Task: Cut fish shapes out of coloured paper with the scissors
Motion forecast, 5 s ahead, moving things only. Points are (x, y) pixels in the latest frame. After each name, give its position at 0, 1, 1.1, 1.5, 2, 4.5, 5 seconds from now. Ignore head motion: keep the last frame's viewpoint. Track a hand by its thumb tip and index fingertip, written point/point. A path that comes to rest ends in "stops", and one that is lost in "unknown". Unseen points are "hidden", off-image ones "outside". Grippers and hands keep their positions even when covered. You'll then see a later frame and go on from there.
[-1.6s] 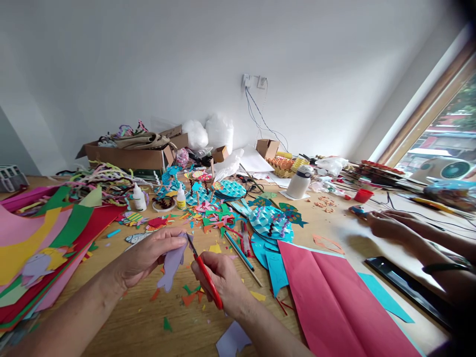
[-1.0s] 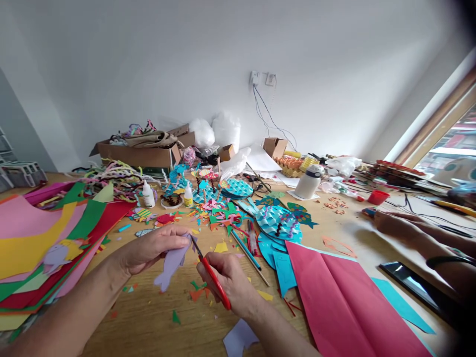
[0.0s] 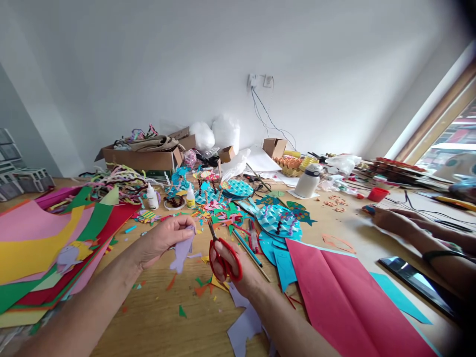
red-handled scissors: (220, 251) (225, 244) (226, 241) (228, 240) (225, 240) hidden outside
lilac paper fish: (182, 249) (200, 243) (201, 244) (186, 233) (71, 253) (64, 260) (64, 260)
left hand: (198, 231)/(194, 235) (202, 228)/(197, 228) (200, 228)/(197, 228) (185, 221)/(186, 221) (97, 227)/(101, 224) unknown
right hand: (215, 241)/(216, 262) (207, 253)/(218, 248) (208, 250)/(220, 246) (213, 247)/(222, 246) (209, 249)/(219, 247) unknown

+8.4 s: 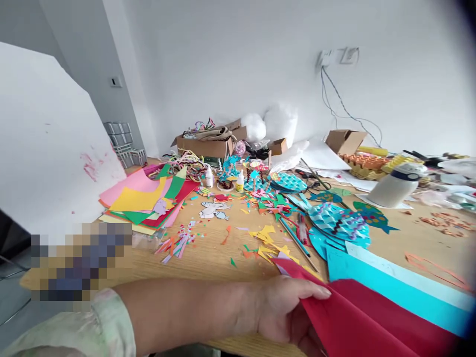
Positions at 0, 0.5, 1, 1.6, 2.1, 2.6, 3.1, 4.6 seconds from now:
red-handled scissors: hidden hidden (439, 334) (356, 254) (355, 257) (382, 253) (378, 259) (289, 274)
creased red paper sheet: (376, 322) (354, 254) (287, 206) (260, 206) (273, 203) (273, 205) (272, 211) (276, 166)
left hand: (330, 295)/(347, 317) (327, 284)/(337, 286) (283, 229)/(289, 223) (263, 225)/(270, 214) (257, 208)/(265, 203) (246, 220)/(247, 212) (251, 204)/(253, 202) (259, 182)/(265, 174)

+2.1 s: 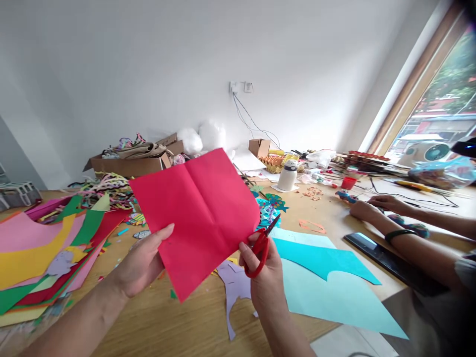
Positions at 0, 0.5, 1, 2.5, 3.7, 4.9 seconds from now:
red-handled scissors: (261, 244) (275, 233) (274, 240) (212, 287) (211, 274) (209, 274)
creased red paper sheet: (199, 216) (200, 218) (200, 224) (192, 181) (184, 197) (181, 207)
left hand: (181, 227)/(189, 219) (170, 245)/(171, 235) (174, 225)/(179, 222) (174, 202)/(179, 192) (172, 213)/(177, 209) (172, 228)/(181, 220)
right hand: (242, 242)/(249, 243) (256, 231)/(264, 233) (252, 238)/(262, 241) (206, 288)/(197, 305) (200, 257)/(199, 283) (211, 257)/(190, 287)

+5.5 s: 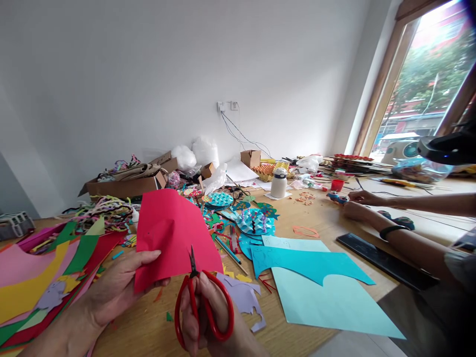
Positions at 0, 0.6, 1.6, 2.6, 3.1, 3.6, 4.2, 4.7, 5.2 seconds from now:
red-handled scissors: (199, 290) (199, 290) (195, 300) (193, 318) (187, 332) (185, 328) (179, 332) (236, 277) (221, 267)
creased red paper sheet: (173, 236) (173, 239) (172, 245) (168, 248) (165, 255) (167, 257) (171, 261) (163, 279) (152, 305)
left hand: (165, 254)/(165, 248) (170, 261)/(178, 249) (168, 270)/(170, 270) (152, 255)/(163, 246) (137, 257)/(137, 237) (137, 264)/(155, 253) (139, 272)/(153, 257) unknown
right hand: (202, 271)/(178, 306) (202, 272)/(179, 305) (199, 278)/(171, 313) (195, 296)/(174, 355) (193, 307)/outside (187, 307)/outside (186, 309)/outside (218, 272)/(220, 273) (199, 282)/(208, 275)

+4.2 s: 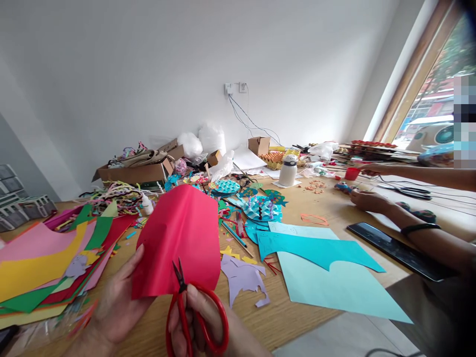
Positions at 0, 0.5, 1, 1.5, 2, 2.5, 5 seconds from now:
red-handled scissors: (188, 302) (242, 257) (227, 248) (241, 241) (254, 243) (260, 267) (182, 319)
creased red paper sheet: (179, 241) (173, 256) (163, 278) (175, 261) (186, 257) (167, 241) (175, 253)
right hand: (194, 283)/(166, 336) (224, 252)/(227, 254) (206, 260)/(215, 255) (217, 246)/(230, 244) (229, 248)/(241, 245) (244, 260)/(241, 275) (181, 298)/outside

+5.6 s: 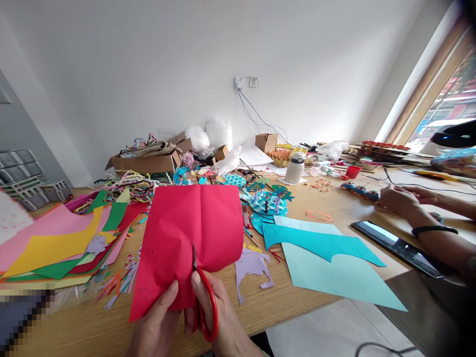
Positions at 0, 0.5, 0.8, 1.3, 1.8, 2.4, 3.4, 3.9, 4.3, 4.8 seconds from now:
red-handled scissors: (201, 287) (204, 284) (204, 284) (205, 286) (208, 285) (257, 263) (218, 257) (217, 232) (213, 240) (217, 237)
creased red paper sheet: (191, 234) (194, 235) (192, 243) hidden hidden (166, 242) (191, 240) (190, 235) (179, 238) (178, 270)
right hand: (198, 269)/(185, 305) (200, 269)/(190, 303) (200, 270)/(191, 303) (199, 271)/(192, 297) (197, 280)/(210, 297) (249, 279)/(250, 293) (200, 255)/(209, 254) (218, 234)/(217, 234) (205, 241)/(205, 239) (197, 257)/(204, 241)

